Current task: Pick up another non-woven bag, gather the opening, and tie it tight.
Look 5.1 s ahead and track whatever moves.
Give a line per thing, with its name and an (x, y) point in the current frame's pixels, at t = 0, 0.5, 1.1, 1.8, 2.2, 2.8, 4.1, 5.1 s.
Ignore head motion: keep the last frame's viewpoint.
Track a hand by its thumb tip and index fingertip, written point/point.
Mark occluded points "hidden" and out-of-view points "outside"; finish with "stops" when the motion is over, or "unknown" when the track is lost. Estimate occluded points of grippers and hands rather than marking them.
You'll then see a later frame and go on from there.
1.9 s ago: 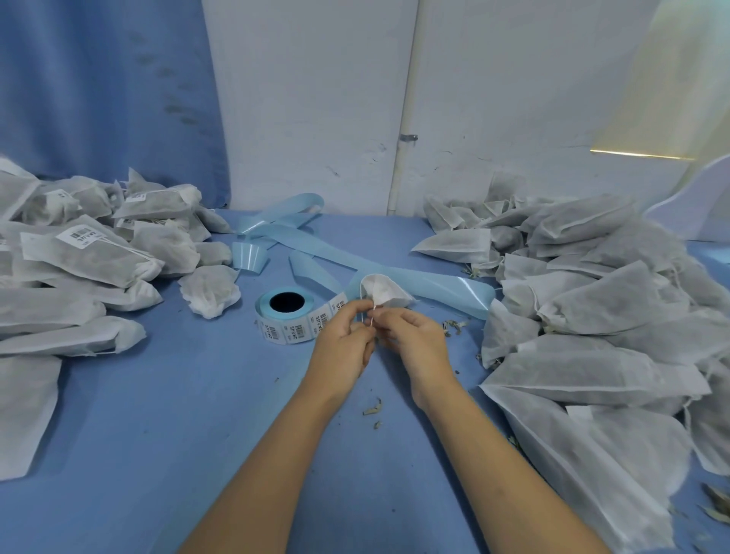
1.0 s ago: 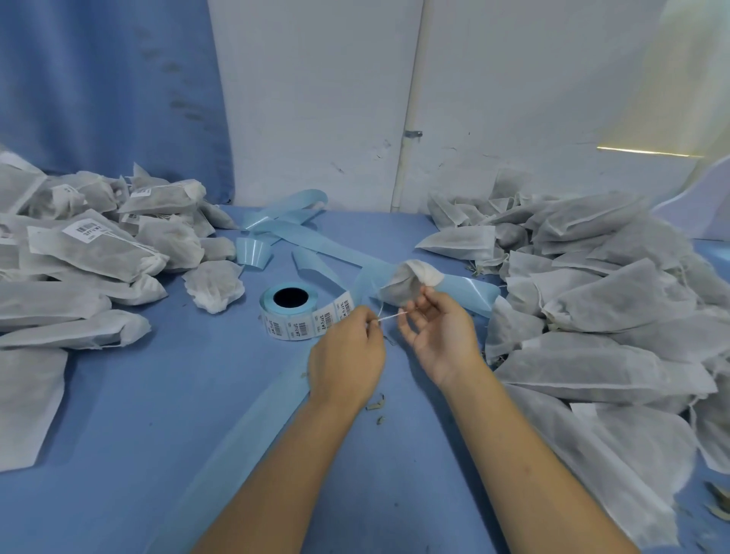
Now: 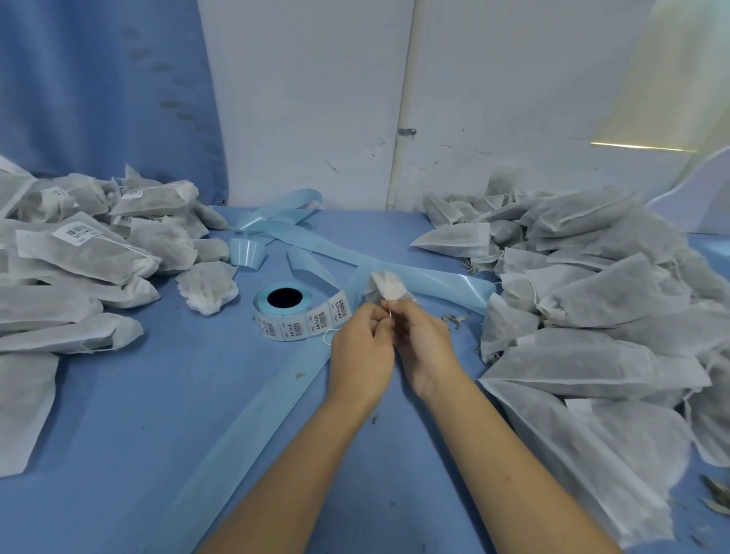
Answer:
white non-woven drawstring bag: (388, 288) (378, 288) (382, 290) (388, 287) (376, 282) (366, 291) (362, 294) (370, 296)
left hand: (382, 320)/(392, 324) (369, 317)/(377, 329) (380, 321)/(388, 324) (358, 311)/(362, 315) (374, 311)/(374, 293) (376, 309)/(384, 311) (333, 297)/(346, 297) (369, 309)/(380, 321)
right hand: (383, 307)/(379, 306) (371, 307)/(362, 312) (389, 305)/(375, 319) (406, 295)/(401, 309) (389, 302)/(383, 309) (395, 310)/(378, 290) (371, 313)/(339, 304) (395, 285)/(404, 264)

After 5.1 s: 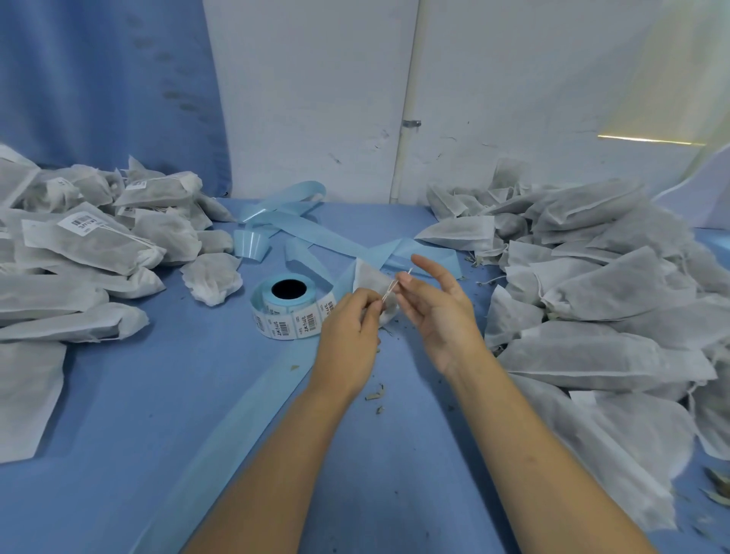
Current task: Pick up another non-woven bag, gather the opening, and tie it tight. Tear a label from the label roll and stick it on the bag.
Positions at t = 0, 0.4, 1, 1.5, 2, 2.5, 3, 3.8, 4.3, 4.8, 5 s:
white non-woven drawstring bag: (374, 288) (376, 290) (359, 288) (341, 279) (343, 267) (364, 308) (352, 315) (348, 314) (353, 323) stops
white barcode label: hidden hidden hidden hidden hidden hidden hidden (396, 281) (385, 283) (389, 297) (391, 302)
left hand: (373, 300)/(384, 312) (374, 302)/(381, 318) (341, 287)/(329, 250) (304, 263)/(309, 247) (358, 262)/(311, 250) (352, 304)/(357, 305) (328, 306)/(330, 322) (337, 314)/(328, 313) (341, 327)/(331, 321) (346, 332)/(347, 330) (345, 333)/(342, 330)
right hand: (400, 277)/(409, 256) (404, 272)/(419, 248) (394, 284)/(395, 267) (369, 285)/(363, 283) (369, 279)/(368, 277) (393, 305)/(386, 305) (387, 313)/(375, 311) (422, 288)/(419, 287) (395, 307)/(396, 281) (377, 305)/(379, 279) (372, 304)/(382, 277)

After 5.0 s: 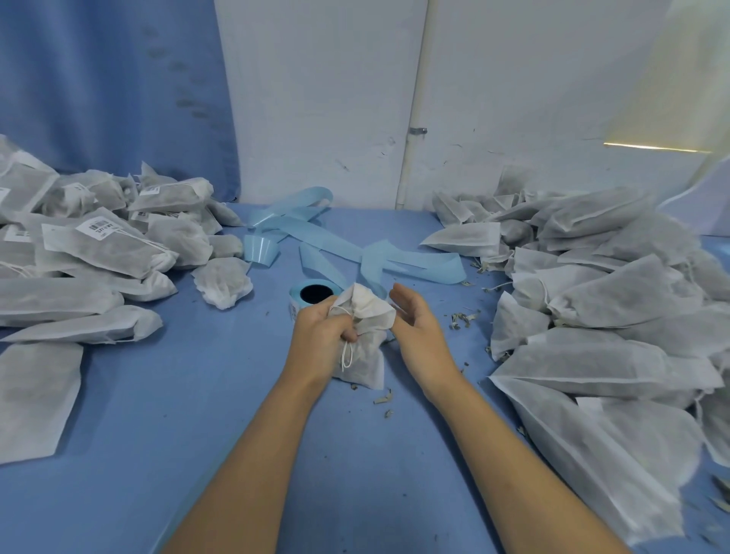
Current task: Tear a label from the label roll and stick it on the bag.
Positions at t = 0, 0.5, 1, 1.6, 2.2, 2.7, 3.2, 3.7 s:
white non-woven drawstring bag: (364, 332) (364, 329) (352, 315) (354, 306) (354, 304) (352, 300) (382, 269) (372, 272)
white barcode label: (398, 307) (399, 306) (423, 292) (382, 330) (364, 335) (368, 324) (391, 299) (373, 291)
left hand: (353, 337)/(351, 334) (353, 334)/(350, 327) (347, 318)/(350, 304) (361, 314)/(357, 287) (361, 310)/(361, 285) (354, 288)/(357, 278) (373, 278)/(379, 289) (355, 271)/(378, 302)
right hand: (380, 309)/(390, 282) (401, 297)/(395, 288) (433, 292)/(426, 282) (394, 320)/(397, 264) (374, 324)/(378, 256) (349, 320)/(398, 253) (371, 290)/(403, 267) (382, 278)/(370, 287)

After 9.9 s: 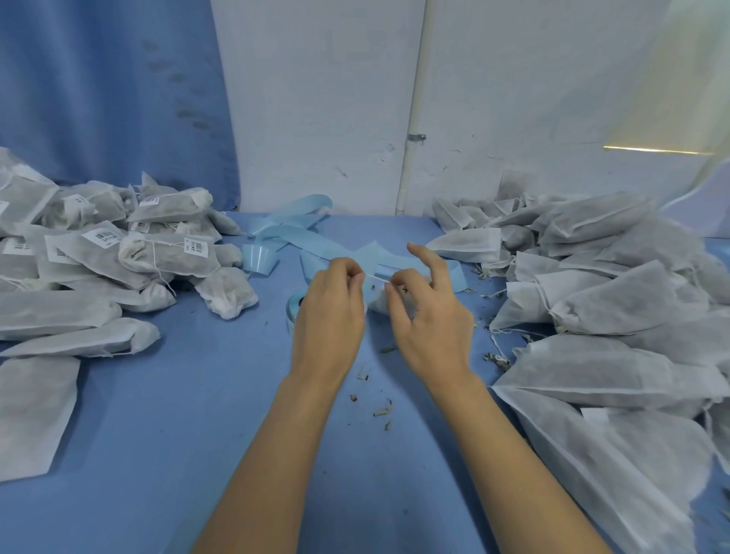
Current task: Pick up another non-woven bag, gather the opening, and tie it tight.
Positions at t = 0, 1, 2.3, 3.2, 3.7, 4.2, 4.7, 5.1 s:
white non-woven drawstring bag: (384, 299) (396, 291) (404, 298) (400, 289) (382, 285) (388, 295) (390, 311) (390, 301)
left hand: (355, 272)/(361, 277) (383, 282)/(386, 283) (387, 322)/(394, 298) (390, 317)/(386, 325) (394, 312)/(404, 313) (397, 318)/(414, 313) (362, 299)/(372, 309) (368, 304)/(376, 312)
right hand: (390, 285)/(389, 283) (395, 289)/(389, 277) (388, 326)/(387, 324) (423, 309)/(421, 330) (411, 326)/(400, 291) (415, 325)/(402, 284) (412, 317)/(387, 311) (390, 322)/(366, 320)

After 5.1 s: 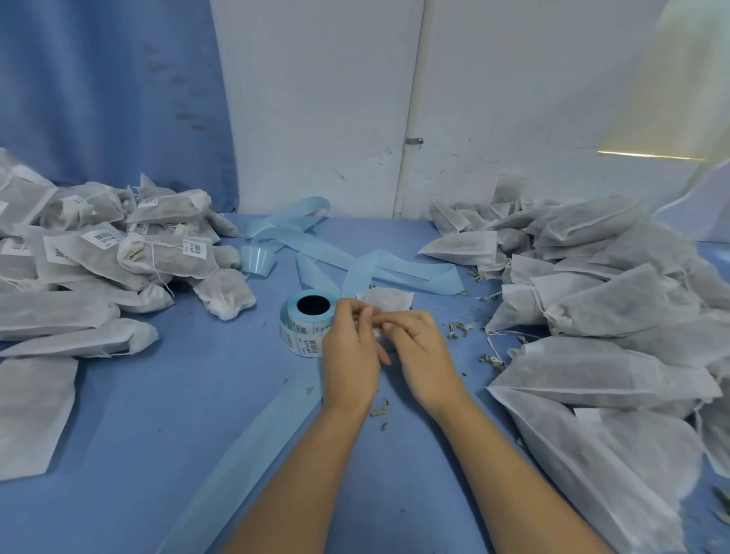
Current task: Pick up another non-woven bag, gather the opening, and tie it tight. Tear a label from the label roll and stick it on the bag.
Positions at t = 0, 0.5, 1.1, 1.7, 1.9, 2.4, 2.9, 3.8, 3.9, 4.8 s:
white non-woven drawstring bag: (387, 303) (389, 301) (381, 304) (375, 307) (379, 309) (379, 308) (388, 311) (358, 296) (358, 297) (365, 296)
left hand: (365, 305)/(373, 313) (365, 305)/(379, 309) (357, 305)/(366, 305) (359, 303)/(368, 311) (362, 306)/(370, 316) (362, 315)/(375, 317) (377, 334)/(383, 301) (313, 296)/(320, 275) (315, 296)/(327, 278) (389, 300)/(316, 271)
right hand: (387, 323)/(363, 322) (393, 314)/(374, 313) (396, 318)/(373, 310) (405, 311)/(389, 294) (409, 305)/(396, 287) (412, 303)/(400, 288) (422, 301)/(423, 285) (382, 320)/(378, 312) (380, 320)/(377, 316) (392, 303)/(383, 299)

